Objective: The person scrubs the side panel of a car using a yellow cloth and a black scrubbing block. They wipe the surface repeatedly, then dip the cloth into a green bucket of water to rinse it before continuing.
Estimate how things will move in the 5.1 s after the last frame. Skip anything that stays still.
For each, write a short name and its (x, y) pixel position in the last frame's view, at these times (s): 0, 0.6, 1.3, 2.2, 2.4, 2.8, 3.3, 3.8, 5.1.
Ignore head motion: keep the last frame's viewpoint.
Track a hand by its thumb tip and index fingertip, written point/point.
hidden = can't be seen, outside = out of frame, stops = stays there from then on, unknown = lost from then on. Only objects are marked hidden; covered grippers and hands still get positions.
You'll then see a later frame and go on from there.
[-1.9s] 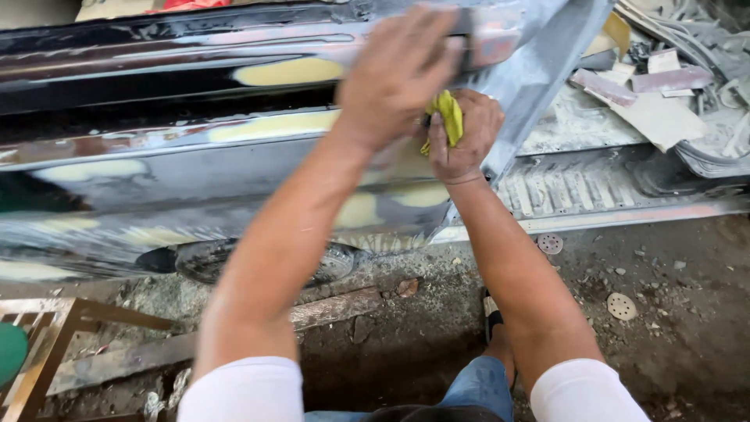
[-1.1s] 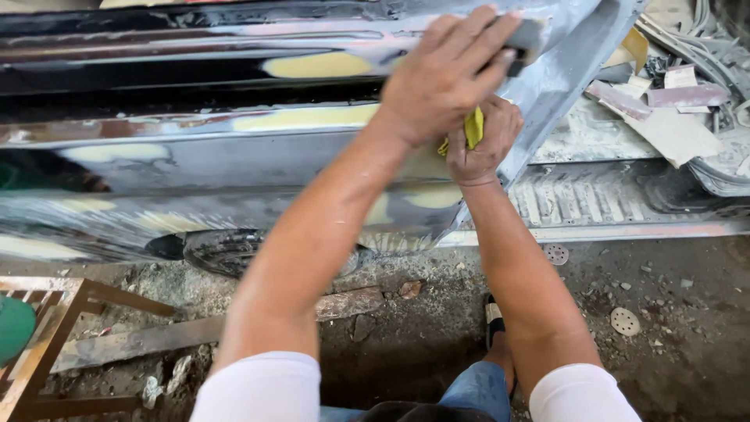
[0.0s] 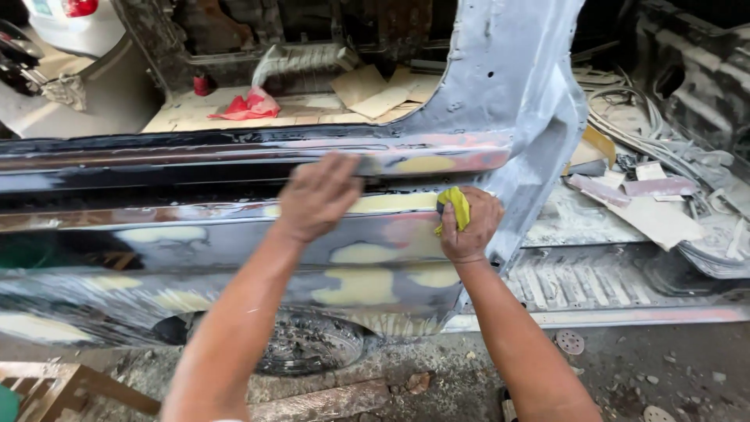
black scrubbing block: (361, 171) (302, 169) (323, 169) (342, 167) (474, 163) (345, 165) (489, 156) (452, 145) (492, 152)
left hand: (347, 189)/(350, 186) (303, 181)/(302, 187) (309, 182)/(310, 184) (330, 179)/(328, 182) (454, 183)/(456, 177) (329, 180)/(331, 180) (463, 181)/(468, 172) (439, 171)/(446, 156) (468, 176)/(468, 168)

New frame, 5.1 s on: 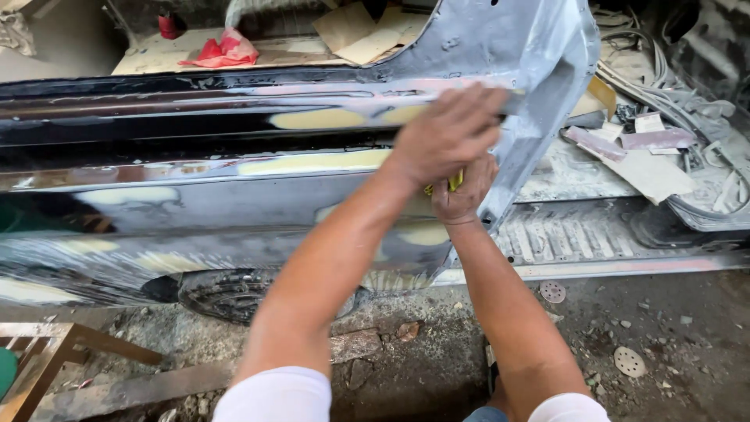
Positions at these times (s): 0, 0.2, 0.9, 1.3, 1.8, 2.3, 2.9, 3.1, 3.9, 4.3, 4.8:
yellow cloth: (454, 181) (453, 172) (454, 177) (471, 100) (225, 117) (480, 149) (495, 156) stops
black scrubbing block: (503, 104) (485, 110) (484, 115) (318, 166) (275, 170) (457, 164) (471, 165) (403, 186) (324, 183) (475, 173) (436, 194)
left hand: (473, 132)/(474, 123) (450, 137)/(454, 129) (459, 144)/(463, 131) (323, 189)/(315, 169) (309, 192)/(304, 173) (444, 181)/(447, 168) (446, 187)/(453, 169) (390, 197)/(398, 191) (318, 197)/(327, 196) (450, 198)/(454, 191) (413, 209)/(429, 201)
right hand: (437, 166)/(460, 145) (439, 164)/(457, 147) (435, 169)/(458, 148) (460, 107)/(485, 91) (265, 150)/(220, 121) (479, 161)/(477, 139) (497, 167)/(506, 147) (498, 168)/(507, 148) (502, 168)/(509, 146) stops

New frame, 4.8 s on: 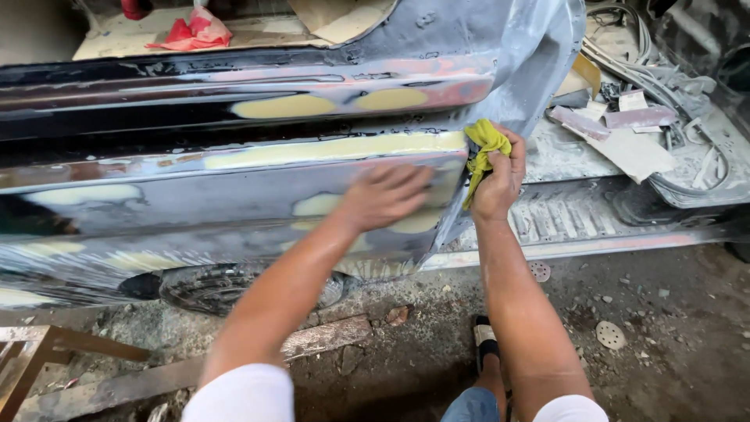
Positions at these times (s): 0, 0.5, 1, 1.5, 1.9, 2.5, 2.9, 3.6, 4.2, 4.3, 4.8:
black scrubbing block: (427, 184) (312, 212) (385, 209) (457, 207) (298, 221) (294, 194) (450, 177) (428, 166) (387, 161) (433, 156) (310, 163)
left hand: (403, 200)/(420, 192) (286, 226)/(311, 217) (323, 227)/(351, 224) (435, 225)/(442, 215) (275, 236)/(297, 228) (283, 218)/(298, 211) (419, 195)/(427, 189) (410, 184)/(414, 179) (369, 188)/(376, 180) (416, 182)/(423, 168) (314, 188)/(313, 180)

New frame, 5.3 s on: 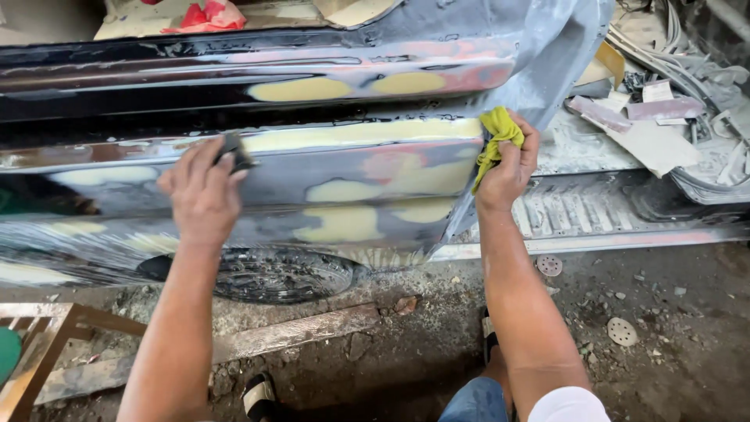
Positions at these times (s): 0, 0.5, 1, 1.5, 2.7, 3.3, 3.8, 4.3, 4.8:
yellow cloth: (497, 132) (455, 132) (497, 134) (502, 142) (505, 145) (506, 151) (504, 152) (503, 152) (484, 145)
black scrubbing block: (234, 152) (364, 143) (450, 134) (223, 156) (460, 190) (361, 201) (280, 210) (325, 187) (379, 159)
left hand: (243, 169)/(229, 158) (357, 167)/(360, 150) (443, 160)/(450, 143) (242, 169)/(231, 164) (431, 203)/(441, 196) (370, 202)/(404, 204) (245, 223)/(280, 217) (300, 204)/(350, 210) (355, 177)/(366, 173)
right hand: (506, 142)/(510, 117) (506, 143)/(509, 117) (507, 143)/(514, 116) (514, 142)/(521, 122) (517, 147)/(523, 127) (522, 151)/(526, 132) (516, 154)/(526, 131) (510, 155)/(519, 137) (480, 159)/(500, 137)

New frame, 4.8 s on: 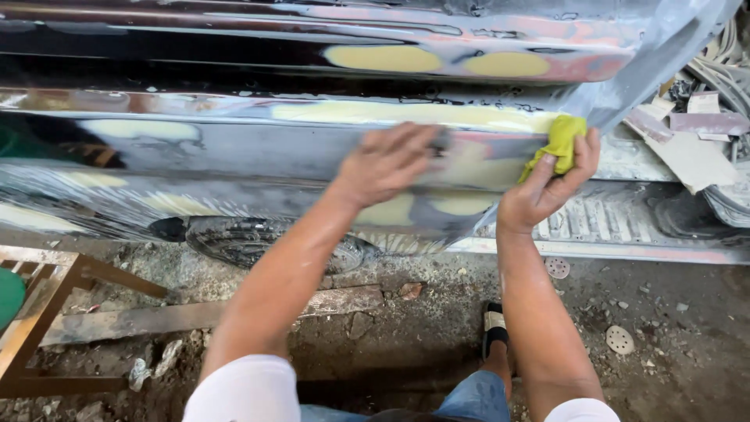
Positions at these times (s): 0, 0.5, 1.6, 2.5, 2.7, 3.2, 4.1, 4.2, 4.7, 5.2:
yellow cloth: (561, 142) (270, 109) (344, 164) (295, 136) (165, 127) outside outside outside outside (72, 266)
black scrubbing block: (436, 143) (174, 120) (227, 127) (208, 135) (99, 128) outside outside outside outside outside
left hand: (407, 160)/(421, 157) (196, 120)/(170, 112) (245, 133)/(217, 121) (226, 149)/(200, 129) (115, 136)/(102, 121) outside outside outside outside outside
right hand: (554, 156)/(583, 135) (267, 161)/(233, 132) (363, 188)/(338, 175) (317, 154)/(298, 145) (193, 150)/(175, 129) outside outside outside outside (89, 277)/(87, 272)

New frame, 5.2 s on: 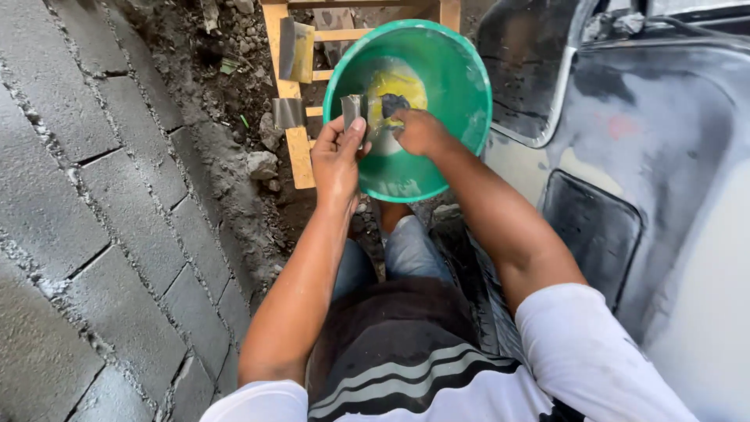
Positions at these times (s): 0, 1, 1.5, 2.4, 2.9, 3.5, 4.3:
yellow cloth: (395, 94) (383, 135) hidden hidden hidden (398, 142) outside
black scrubbing block: (355, 115) (358, 125) (346, 137) (335, 117) (367, 117) (386, 118) outside
left hand: (356, 121)/(358, 118) (365, 136)/(366, 132) (356, 140)/(354, 139) (344, 116)/(339, 117) (379, 128)/(370, 119) (393, 127)/(384, 131) outside/(749, 414)
right hand: (395, 131)/(394, 113) (386, 129)/(386, 111) (390, 184)/(392, 180) (408, 154)/(412, 149) (388, 86)/(372, 98) (410, 91)/(403, 93) outside

